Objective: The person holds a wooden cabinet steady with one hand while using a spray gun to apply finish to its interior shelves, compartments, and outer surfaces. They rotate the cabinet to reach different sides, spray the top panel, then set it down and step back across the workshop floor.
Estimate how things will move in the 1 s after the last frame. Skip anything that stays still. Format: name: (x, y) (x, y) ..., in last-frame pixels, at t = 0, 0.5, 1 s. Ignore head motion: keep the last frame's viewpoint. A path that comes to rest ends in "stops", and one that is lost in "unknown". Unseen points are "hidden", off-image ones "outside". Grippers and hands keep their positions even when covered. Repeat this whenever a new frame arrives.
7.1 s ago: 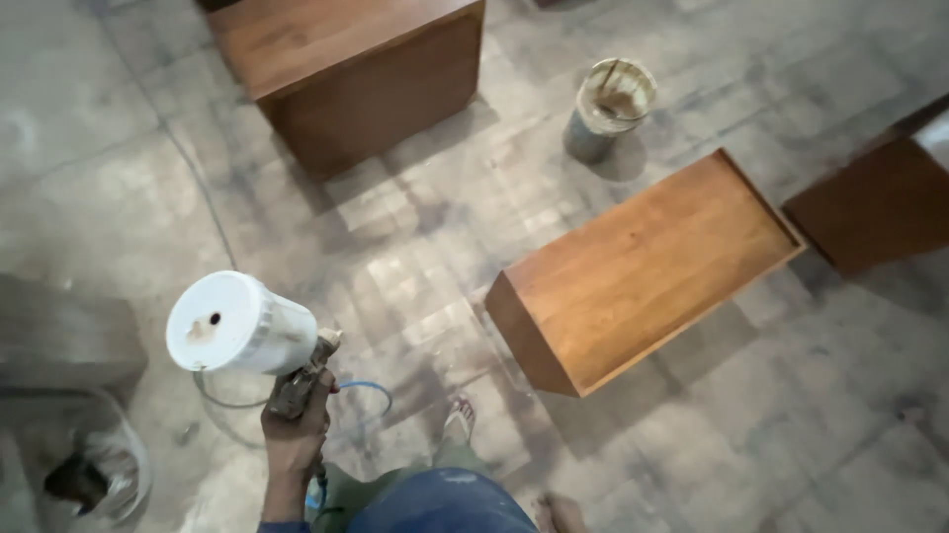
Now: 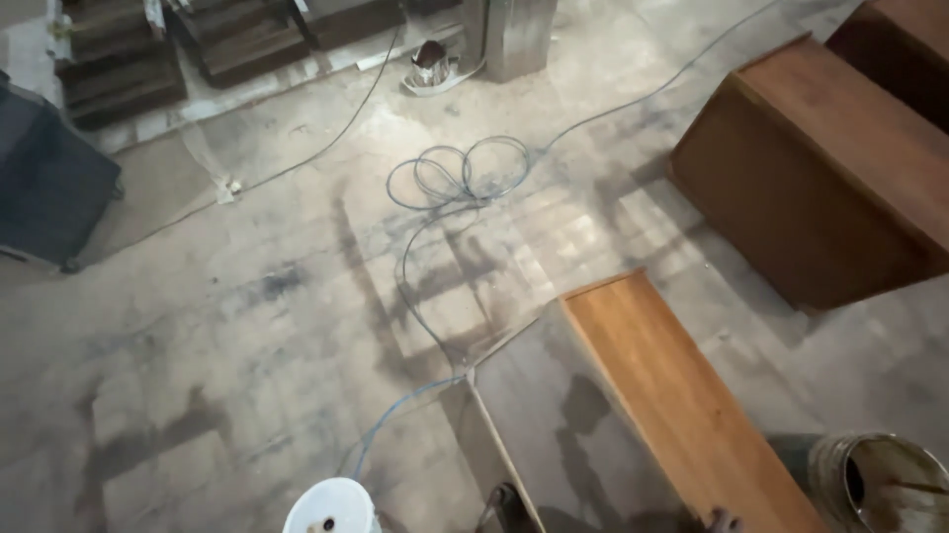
orange-brown wooden cabinet: hidden (649, 435) (707, 421)

